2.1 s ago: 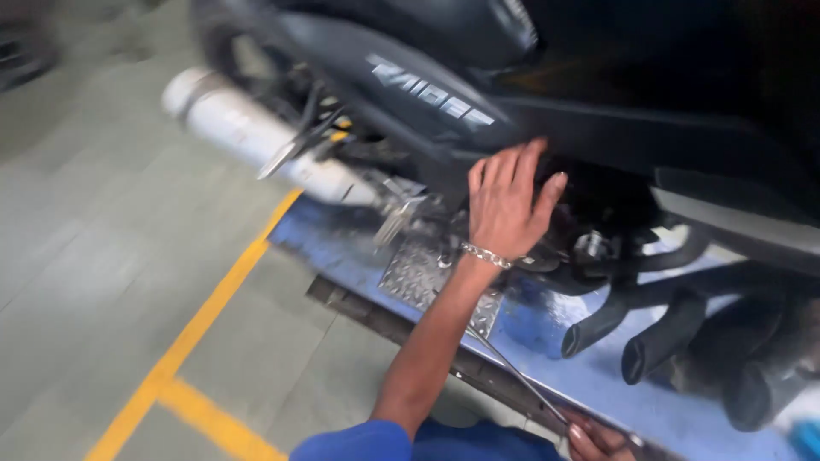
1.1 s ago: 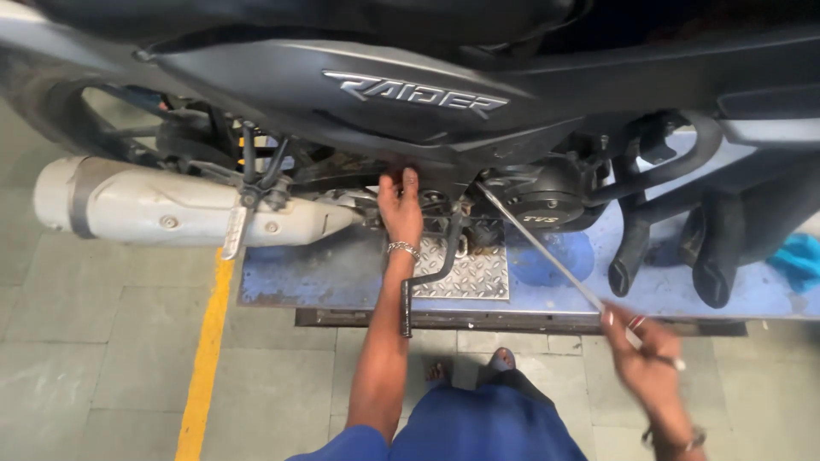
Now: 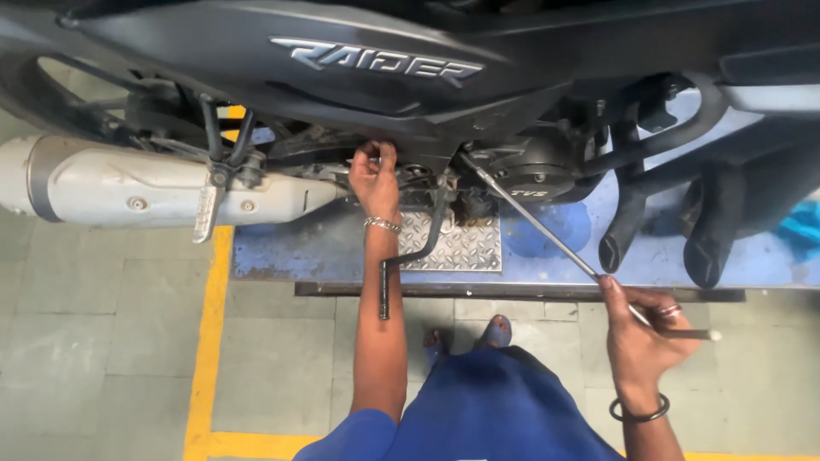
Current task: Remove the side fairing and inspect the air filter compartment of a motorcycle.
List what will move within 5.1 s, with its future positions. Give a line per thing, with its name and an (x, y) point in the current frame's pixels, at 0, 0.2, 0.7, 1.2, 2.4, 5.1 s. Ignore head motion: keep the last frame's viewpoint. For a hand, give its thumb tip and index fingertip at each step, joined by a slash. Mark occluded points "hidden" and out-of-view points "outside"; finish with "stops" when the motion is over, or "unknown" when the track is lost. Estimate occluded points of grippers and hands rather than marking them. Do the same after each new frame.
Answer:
steel T-handle socket wrench: (557, 241) (551, 249) (544, 247) (565, 212) (590, 172) hidden
left hand: (389, 144)/(386, 145) (386, 144)/(384, 145) (380, 143)/(379, 146) (382, 143)/(379, 148) (390, 136)/(384, 140) (373, 230)/(372, 226)
right hand: (612, 286)/(622, 299) (613, 298)/(622, 313) (602, 288)/(611, 303) (655, 208)/(666, 230) (730, 155)/(717, 145) unknown

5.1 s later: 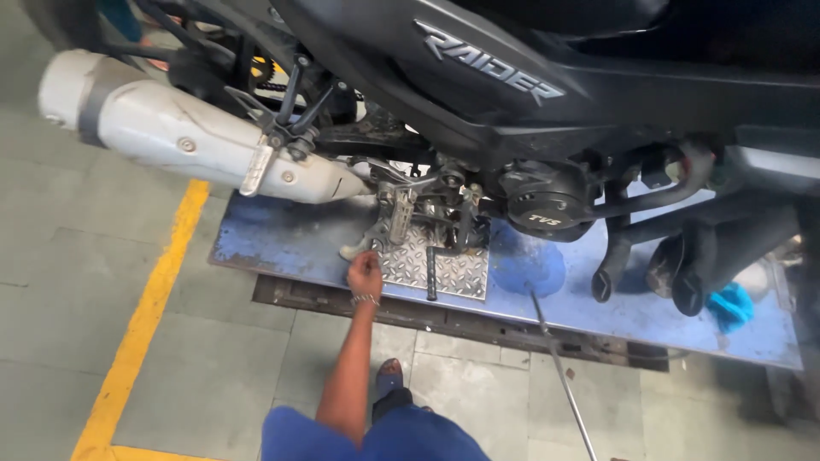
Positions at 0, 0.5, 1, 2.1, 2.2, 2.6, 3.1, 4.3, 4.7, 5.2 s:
steel T-handle socket wrench: hidden hidden (469, 375) (460, 292) (454, 289) (447, 300) (460, 290) (423, 366) (444, 293) (478, 301)
black kick-start lever: (446, 251) (463, 232) (508, 180) (525, 175) stops
left hand: (374, 260)/(375, 255) (451, 240)/(472, 233) (482, 188)/(474, 187) (463, 185)/(457, 174) (448, 178)/(436, 163) (444, 189)/(446, 175) (454, 185)/(437, 147) (445, 185)/(437, 171) (459, 171)/(450, 158) (485, 285)/(478, 279)

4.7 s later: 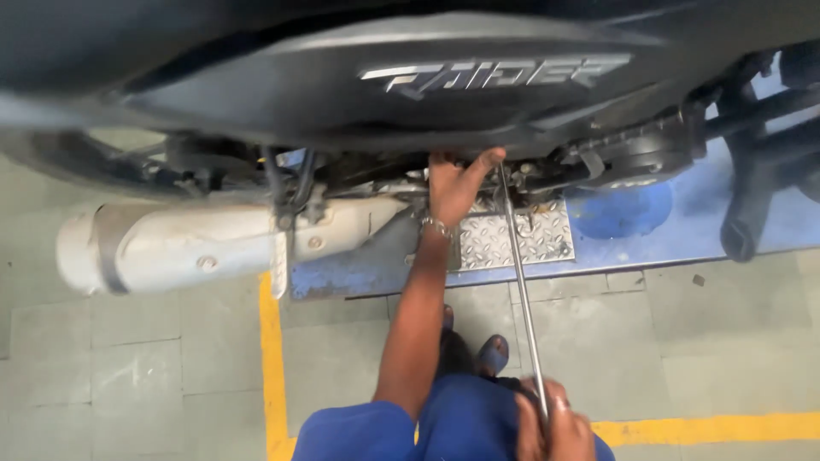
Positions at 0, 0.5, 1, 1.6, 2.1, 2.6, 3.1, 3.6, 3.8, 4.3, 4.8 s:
steel T-handle socket wrench: (523, 288) (570, 298) (580, 254) (566, 285) (561, 284) (561, 284) (560, 301) (564, 303) (588, 302) (661, 330) (632, 331)
left hand: (502, 153)/(484, 133) (573, 278)/(563, 274) (589, 213)/(582, 246) (571, 207)/(567, 231) (534, 167)/(542, 192) (514, 148)/(527, 175) (517, 154)/(525, 164) (535, 140)/(543, 149) (540, 139)/(544, 150) (515, 125)/(519, 131) (548, 258)/(548, 270)
right hand: (522, 390)/(536, 373) (574, 383)/(602, 358) (547, 369)/(571, 342) (641, 438)/(680, 417) (571, 419)/(565, 396) (567, 421)/(566, 407) (570, 422)/(567, 413) (605, 389)/(548, 342) (617, 405)/(596, 362) (682, 440)/(665, 400) (660, 405)/(650, 383)

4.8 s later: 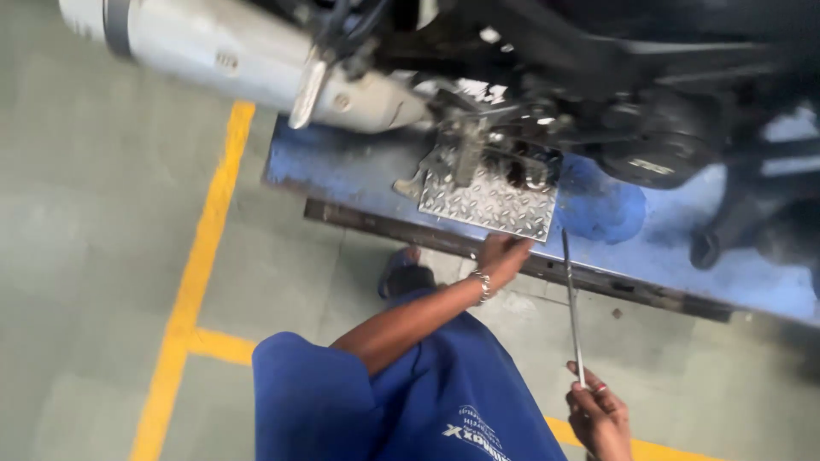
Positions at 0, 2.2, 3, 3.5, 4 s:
steel T-handle socket wrench: (574, 320) (520, 315) (715, 114) (710, 34) (459, 273)
dark grey Raider side fairing: (628, 26) (689, 26) (675, 12) outside outside
left hand: (527, 235)/(522, 247) outside outside outside outside
right hand: (573, 387)/(571, 368) (525, 356)/(519, 349) (668, 156)/(657, 156) (694, 82)/(678, 107) (492, 230)/(488, 210)

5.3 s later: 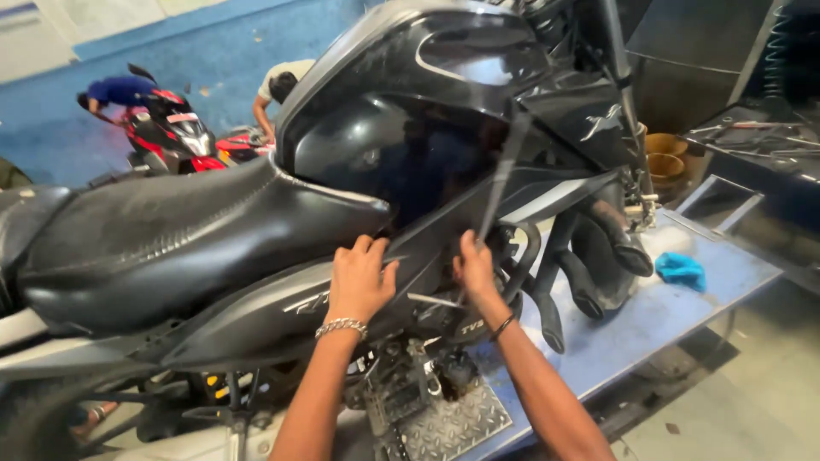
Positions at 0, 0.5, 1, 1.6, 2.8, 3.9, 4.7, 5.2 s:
steel T-handle socket wrench: (493, 199) (526, 197) (619, 207) (632, 163) (607, 187) (535, 312) (543, 453) outside
dark grey Raider side fairing: (404, 275) (415, 292) (408, 285) (433, 285) (445, 278) (474, 242) (482, 305) (486, 346)
left hand: (394, 265)/(387, 243) (419, 273)/(398, 238) (484, 215)/(465, 200) (485, 231)/(498, 205) (525, 217)/(506, 209) (358, 293)/(324, 258) (455, 423)/(456, 429) outside
right hand: (469, 231)/(462, 246) (475, 240)/(476, 251) (578, 235)/(569, 229) (606, 177)/(592, 200) (599, 186)/(585, 210) (525, 345)/(504, 358) outside outside

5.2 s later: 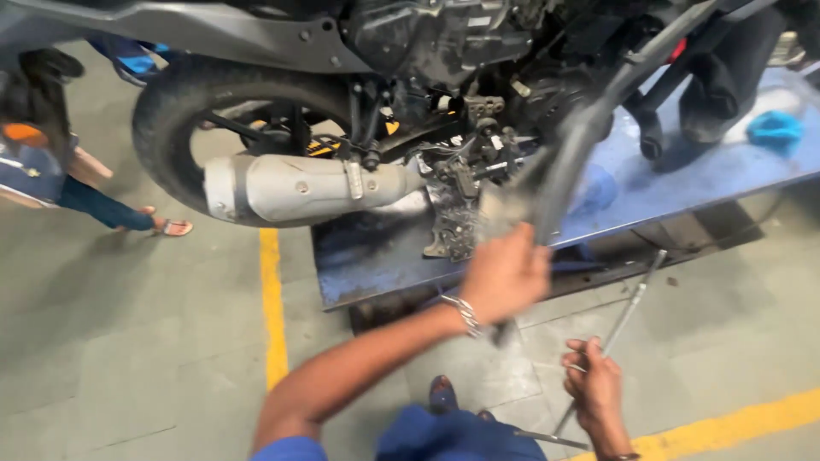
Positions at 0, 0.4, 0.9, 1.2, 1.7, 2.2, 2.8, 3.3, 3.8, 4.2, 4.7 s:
steel T-handle socket wrench: (611, 339) (624, 362) (630, 370) (572, 373) (667, 217) (559, 128) (553, 119) (538, 112) (547, 128) (553, 130) (548, 148)
dark grey Raider side fairing: (589, 122) (627, 154) (593, 124) (559, 103) stops
left hand: (544, 247)/(530, 245) (600, 316)/(584, 296) (508, 220)/(491, 205) (485, 174)/(486, 169) (519, 92)/(525, 101) (514, 31)/(524, 26) (509, 27)/(518, 23) (521, 51)/(533, 49) (532, 66)/(532, 77) (533, 47)/(531, 62) (507, 37)/(511, 53)
right hand: (588, 338)/(564, 343) (609, 366)/(589, 369) (610, 374)/(604, 371) (585, 376)/(581, 377) (676, 307)/(658, 281) (587, 179)/(568, 178) (584, 177)/(563, 177) (570, 186)/(568, 175) (621, 229)/(638, 211) (557, 323)/(557, 314) (580, 284)/(579, 272)

